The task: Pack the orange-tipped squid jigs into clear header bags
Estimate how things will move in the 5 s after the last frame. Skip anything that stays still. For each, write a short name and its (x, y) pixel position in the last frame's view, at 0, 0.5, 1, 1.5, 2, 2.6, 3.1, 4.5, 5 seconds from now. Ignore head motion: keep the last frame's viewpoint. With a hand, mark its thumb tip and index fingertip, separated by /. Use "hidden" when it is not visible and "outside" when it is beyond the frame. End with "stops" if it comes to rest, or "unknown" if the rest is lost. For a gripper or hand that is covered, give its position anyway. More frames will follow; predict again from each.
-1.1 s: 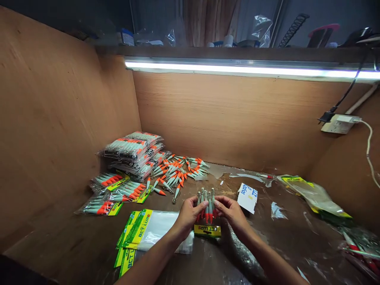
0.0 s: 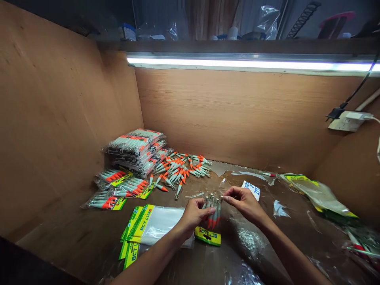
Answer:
clear header bag of orange-tipped squid jigs: (210, 219) (212, 219) (212, 223) (214, 225) (213, 226) (216, 225) (215, 225) (215, 226) (211, 227)
left hand: (217, 208)/(215, 209) (216, 209)/(215, 207) (218, 212)/(218, 209) (220, 213)/(216, 212) (219, 214)/(218, 209) (218, 210)/(214, 209) (218, 210)/(214, 211) (221, 219)/(218, 214) (221, 218)/(216, 216)

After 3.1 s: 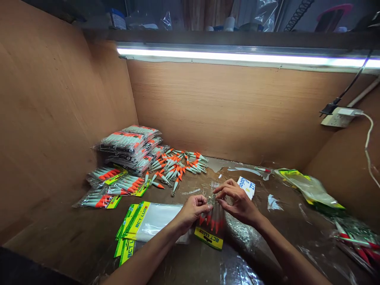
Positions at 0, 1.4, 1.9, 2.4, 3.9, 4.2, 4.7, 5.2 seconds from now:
clear header bag of orange-tipped squid jigs: (211, 220) (211, 221) (207, 223) (207, 223) (224, 221) (224, 221) (221, 229) (223, 214)
left hand: (213, 206)/(209, 207) (217, 215)/(213, 210) (216, 214)/(212, 212) (217, 215)/(212, 215) (232, 266)/(231, 221) (234, 267)/(230, 219) (223, 228)/(220, 216) (229, 207)/(225, 200)
right hand: (221, 199)/(218, 201) (220, 195)/(219, 197) (221, 195)/(218, 195) (222, 195)/(221, 198) (246, 227)/(242, 226) (244, 227)/(243, 229) (246, 221)/(243, 220) (230, 210)/(232, 211)

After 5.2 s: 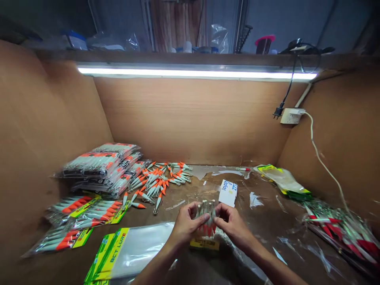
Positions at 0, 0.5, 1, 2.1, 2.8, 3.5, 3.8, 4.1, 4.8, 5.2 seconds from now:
clear header bag of orange-tipped squid jigs: (206, 226) (201, 229) (202, 228) (207, 229) (209, 230) (209, 226) (208, 226) (214, 239) (213, 258) (211, 264)
left hand: (210, 217)/(207, 210) (207, 220)/(205, 218) (207, 218)/(207, 216) (208, 218)/(208, 218) (209, 219)/(208, 219) (207, 218)/(206, 218) (208, 221)/(204, 221) (210, 220)/(212, 213) (210, 222)/(210, 227) (208, 225)/(207, 232)
right hand: (213, 219)/(215, 220) (207, 218)/(208, 221) (211, 217)/(211, 220) (211, 219)/(211, 221) (212, 220)/(213, 226) (214, 217)/(215, 223) (217, 212)/(214, 206) (216, 206)/(213, 209) (212, 214)/(214, 223) (212, 225)/(213, 227)

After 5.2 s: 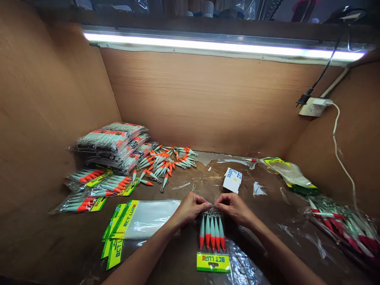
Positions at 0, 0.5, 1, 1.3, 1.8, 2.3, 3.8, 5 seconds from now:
clear header bag of orange-tipped squid jigs: (212, 237) (213, 239) (216, 239) (215, 252) (214, 252) (210, 252) (212, 229) (216, 220)
left hand: (212, 205)/(210, 211) (208, 209)/(210, 209) (204, 208)/(207, 211) (210, 215)/(210, 219) (212, 210)/(206, 219) (212, 211)/(207, 219) (208, 195)/(210, 199) (217, 211)/(210, 212)
right hand: (215, 205)/(216, 208) (217, 206)/(214, 201) (208, 202)/(206, 202) (215, 191)/(215, 194) (212, 206)/(211, 209) (216, 196)/(214, 200) (298, 189)/(297, 183) (225, 195)/(222, 198)

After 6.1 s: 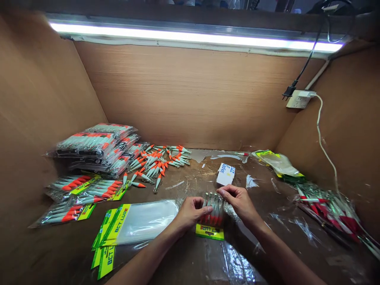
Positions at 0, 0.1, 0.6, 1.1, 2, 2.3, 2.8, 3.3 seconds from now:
clear header bag of orange-tipped squid jigs: (211, 216) (211, 216) (209, 237) (212, 240) (210, 244) (209, 244) (204, 232) (167, 216)
left hand: (214, 209)/(209, 213) (214, 209)/(209, 213) (205, 205)/(204, 206) (204, 220)/(210, 201) (204, 227)/(203, 202) (205, 219)/(204, 212) (197, 202)/(202, 205) (169, 204)/(171, 202)
right hand: (220, 190)/(218, 194) (220, 190)/(217, 193) (211, 205)/(210, 207) (213, 210)/(208, 211) (222, 212)/(217, 207) (216, 213)/(217, 214) (218, 205)/(217, 206) (217, 199)/(217, 186)

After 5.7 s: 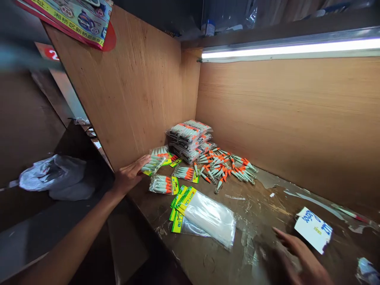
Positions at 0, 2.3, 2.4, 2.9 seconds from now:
clear header bag of orange-tipped squid jigs: (186, 173) (176, 174) (174, 173) (99, 234)
left hand: (142, 170)/(150, 159) (52, 254)/(55, 236) (135, 183)/(146, 175) unknown
right hand: (279, 251)/(274, 229) (171, 181)/(174, 178) (173, 180)/(176, 178) (108, 249)/(104, 237)

